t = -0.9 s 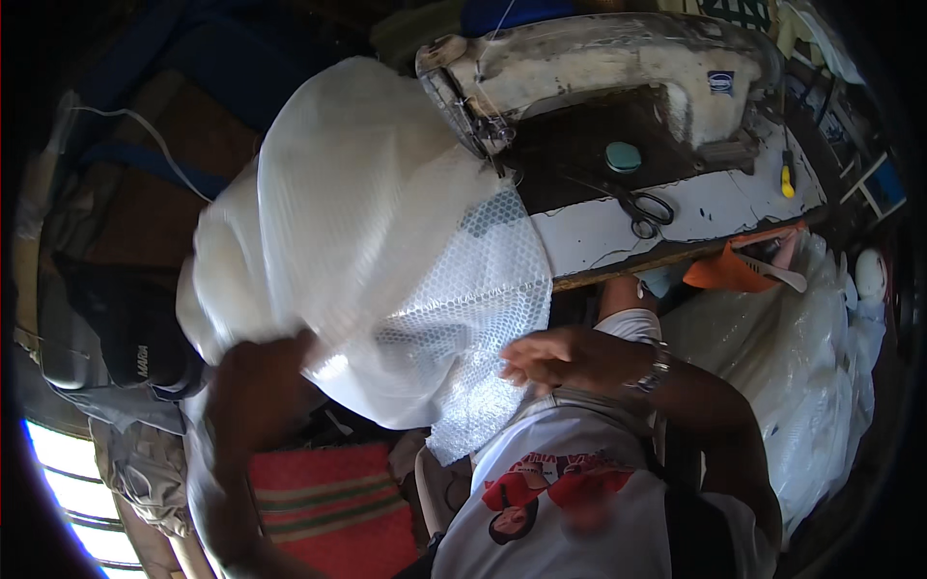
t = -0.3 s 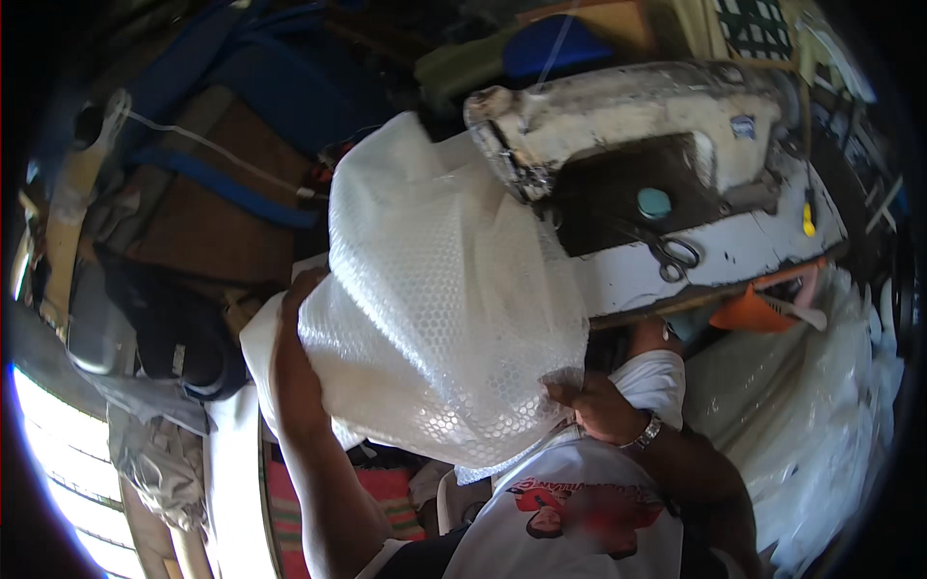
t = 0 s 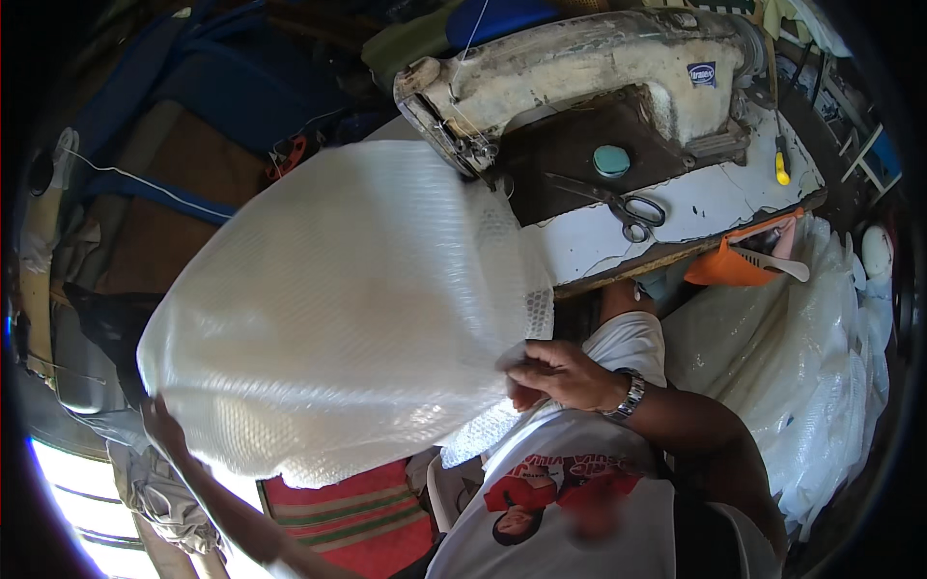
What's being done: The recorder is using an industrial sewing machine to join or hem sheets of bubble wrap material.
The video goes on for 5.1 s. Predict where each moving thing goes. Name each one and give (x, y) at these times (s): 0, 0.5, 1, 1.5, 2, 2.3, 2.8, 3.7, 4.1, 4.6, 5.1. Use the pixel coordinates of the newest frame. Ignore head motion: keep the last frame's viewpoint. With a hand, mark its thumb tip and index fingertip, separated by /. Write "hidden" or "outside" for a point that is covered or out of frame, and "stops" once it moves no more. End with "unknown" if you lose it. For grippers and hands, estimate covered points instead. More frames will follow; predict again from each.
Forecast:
translucent bubble wrap sheet: (348, 311) (378, 330) (400, 330) (403, 357) (429, 359) (434, 358) (347, 278) (342, 283) (345, 286) (355, 295) (361, 298)
left hand: (164, 397)/(164, 399) (280, 262)/(273, 236) (333, 247)/(325, 236) (293, 201)/(283, 174) (354, 366)/(342, 325) (300, 424)/(279, 397) (196, 305)/(167, 282) (433, 304)/(409, 252) (298, 315)/(302, 302) (450, 444)/(461, 428) (478, 432)/(486, 423)
right hand: (511, 368)/(504, 376) (526, 400)/(528, 379) (533, 372)/(538, 372) (526, 385)/(541, 385) (525, 387)/(546, 392) (521, 357)/(529, 361) (452, 421)/(436, 431) (499, 406)/(494, 407) (509, 408)/(537, 407) (511, 414)/(531, 409) (555, 352)/(555, 319)

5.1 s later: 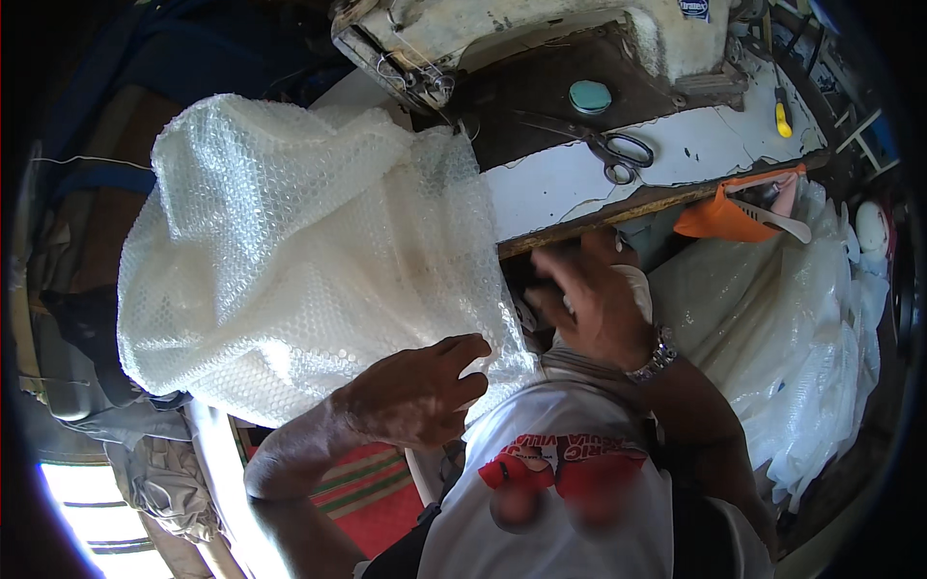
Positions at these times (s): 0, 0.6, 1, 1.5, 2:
left hand: (448, 403)/(455, 392) (459, 187)/(452, 149) (466, 194)/(460, 152) (474, 193)/(454, 154) (470, 202)/(451, 157)
right hand: (530, 310)/(530, 273) (493, 262)/(477, 238) (507, 255)/(488, 244) (534, 213)/(506, 207) (533, 238)/(511, 224)

